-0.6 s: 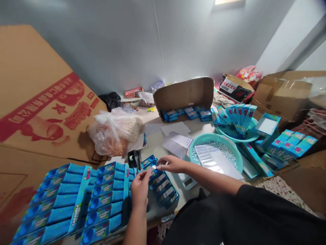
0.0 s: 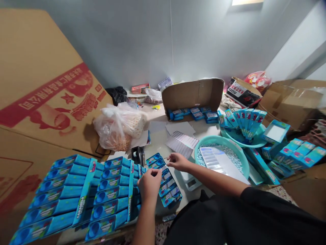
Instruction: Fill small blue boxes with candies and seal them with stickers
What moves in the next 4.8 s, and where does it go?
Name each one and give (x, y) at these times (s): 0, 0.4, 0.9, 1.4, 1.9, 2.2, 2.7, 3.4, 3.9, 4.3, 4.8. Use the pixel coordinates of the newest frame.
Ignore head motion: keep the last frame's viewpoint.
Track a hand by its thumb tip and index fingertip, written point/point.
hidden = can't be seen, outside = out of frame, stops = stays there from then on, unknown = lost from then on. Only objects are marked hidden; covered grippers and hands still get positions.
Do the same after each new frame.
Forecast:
holographic sticker sheet: (222, 165) (222, 165) (218, 167) (217, 161) (228, 183) (229, 185) (218, 179) (221, 184) (217, 180) (216, 166) (218, 167)
left hand: (161, 169)/(159, 173) (155, 170)/(151, 176) (161, 172)/(157, 174) (177, 170)/(176, 169) (203, 163)/(206, 153) (197, 166)/(200, 157) (193, 164)/(198, 159) (191, 161)/(199, 159) (193, 167)/(197, 166) (164, 174)/(162, 174) (159, 171)/(156, 173)
right hand: (166, 165)/(168, 161) (167, 166)/(172, 170) (227, 168)/(231, 166) (227, 155)/(224, 158) (225, 163)/(222, 167) (225, 167)/(223, 174) (223, 169)/(224, 177) (226, 173)/(226, 181) (226, 170)/(223, 175) (231, 158)/(227, 159) (164, 171)/(163, 156)

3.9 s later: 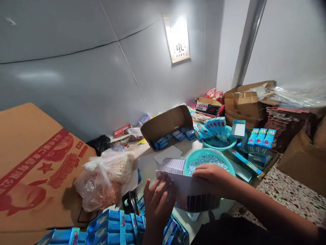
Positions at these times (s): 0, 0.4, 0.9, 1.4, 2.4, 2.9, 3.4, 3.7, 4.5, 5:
holographic sticker sheet: (192, 193) (205, 180) (206, 180) (206, 180) (206, 180) (205, 183) (205, 175) (204, 177) (195, 171) (190, 169)
holographic sticker strip: hidden hidden (150, 206) (151, 197) (154, 203) hidden hidden hidden hidden hidden
left hand: (172, 190)/(174, 187) (151, 209)/(150, 210) (147, 209)/(147, 214) (146, 202)/(148, 207) (143, 206)/(137, 208) unknown
right hand: (195, 180)/(196, 186) (213, 166)/(211, 168) (152, 206)/(151, 192) (150, 192)/(154, 188) (163, 196)/(162, 196) (206, 169)/(208, 165) (199, 161)/(196, 162) (184, 177)/(185, 180) (181, 166)/(181, 172) (177, 156)/(178, 161)

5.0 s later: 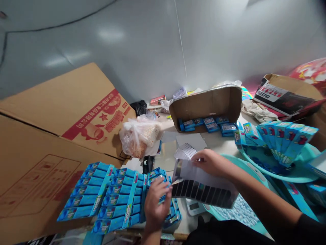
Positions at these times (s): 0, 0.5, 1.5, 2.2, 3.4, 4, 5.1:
holographic sticker sheet: (204, 185) (232, 179) stops
holographic sticker strip: (177, 182) (156, 175) (155, 182) (152, 172) (158, 174) (157, 175) hidden
left hand: (168, 188)/(167, 188) (153, 177)/(152, 176) (153, 186)/(156, 182) (151, 171)/(155, 174) (152, 170)/(151, 171) (150, 171)/(154, 170) (128, 216)/(100, 222)
right hand: (193, 162)/(192, 166) (210, 160)/(207, 154) (150, 181)/(153, 179) (150, 170)/(157, 168) (162, 170)/(164, 172) (162, 174)/(167, 173) (181, 192)/(185, 187)

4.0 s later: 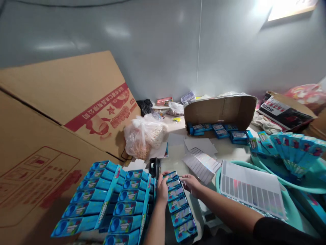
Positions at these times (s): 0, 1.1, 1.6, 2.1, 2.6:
tray of small blue boxes: (129, 206) (130, 207) (128, 208) (130, 211) (131, 215)
left hand: (167, 173)/(169, 173) (144, 228)/(108, 235) (140, 230)/(111, 234) unknown
right hand: (177, 178)/(183, 178) (205, 198)/(206, 193) (206, 203)/(207, 199) (210, 202)/(210, 201) (205, 200)/(206, 200)

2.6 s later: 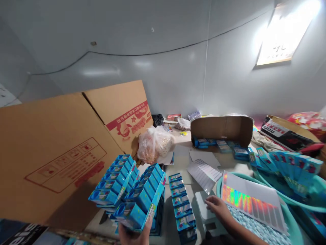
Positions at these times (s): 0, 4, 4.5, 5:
holographic sticker sheet: (252, 201) hidden (252, 178) (206, 164)
tray of small blue boxes: (143, 196) hidden (200, 176) (200, 176)

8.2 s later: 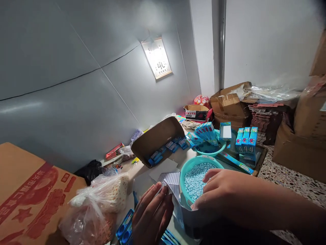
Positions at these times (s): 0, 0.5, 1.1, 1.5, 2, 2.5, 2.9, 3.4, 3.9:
holographic sticker sheet: (196, 219) (199, 204) (208, 188) (204, 185) stops
holographic sticker strip: hidden (152, 222) outside outside outside outside outside outside outside
left hand: (163, 200)/(168, 198) (142, 233)/outside outside outside outside outside outside outside outside
right hand: (209, 204)/(196, 221) (194, 175)/(190, 179) (187, 175)/(183, 168) outside outside outside outside outside outside

